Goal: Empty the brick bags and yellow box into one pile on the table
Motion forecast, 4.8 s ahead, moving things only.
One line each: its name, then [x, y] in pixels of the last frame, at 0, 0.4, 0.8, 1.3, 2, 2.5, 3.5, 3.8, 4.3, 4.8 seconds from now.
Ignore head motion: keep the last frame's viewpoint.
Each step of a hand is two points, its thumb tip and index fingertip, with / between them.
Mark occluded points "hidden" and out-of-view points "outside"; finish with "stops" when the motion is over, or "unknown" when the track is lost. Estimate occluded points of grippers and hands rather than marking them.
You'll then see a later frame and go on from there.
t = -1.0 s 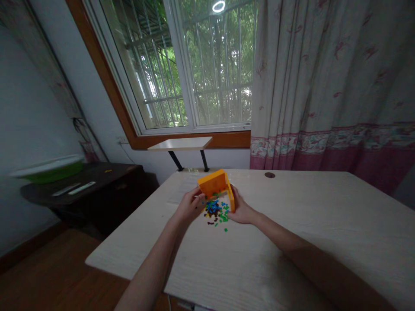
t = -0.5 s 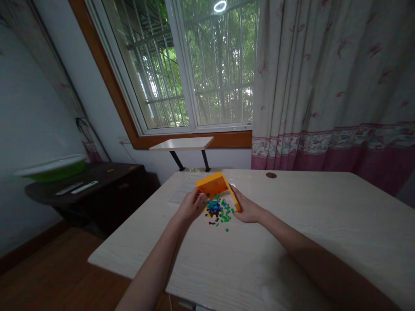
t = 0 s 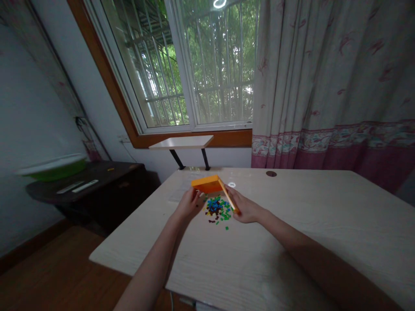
yellow plastic box: [213, 187] [213, 186] [217, 184] [222, 188] [225, 190] [218, 182] [154, 220] [161, 218] [157, 219] [157, 219]
right hand: [234, 214]/[227, 187] [234, 213]/[227, 186] [234, 210]/[232, 182] [229, 210]/[234, 178] [229, 204]/[233, 181] [226, 205]/[230, 182] [229, 200]/[226, 189] [229, 200]/[226, 189] [234, 195]/[228, 192] [230, 199]/[224, 195]

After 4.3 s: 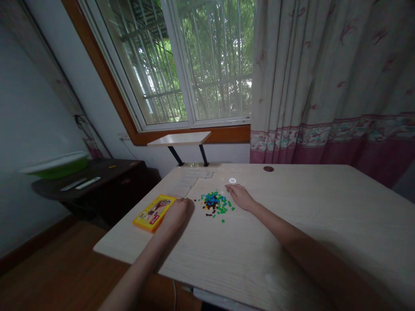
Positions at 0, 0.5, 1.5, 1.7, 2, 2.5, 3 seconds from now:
pile of small colorful bricks: [214, 203] [214, 203] [214, 203] [213, 203] [208, 206] [208, 207] [199, 205]
left hand: [185, 206]/[189, 206] [192, 204]/[196, 201] [206, 202]/[204, 192] [210, 214]/[204, 195] [213, 221]/[206, 194] [204, 200]/[201, 187] [194, 197]/[191, 186]
right hand: [230, 190]/[225, 187] [227, 193]/[221, 190] [218, 195]/[216, 188] [213, 194]/[211, 189] [210, 202]/[204, 195] [216, 227]/[215, 193] [201, 223]/[197, 194]

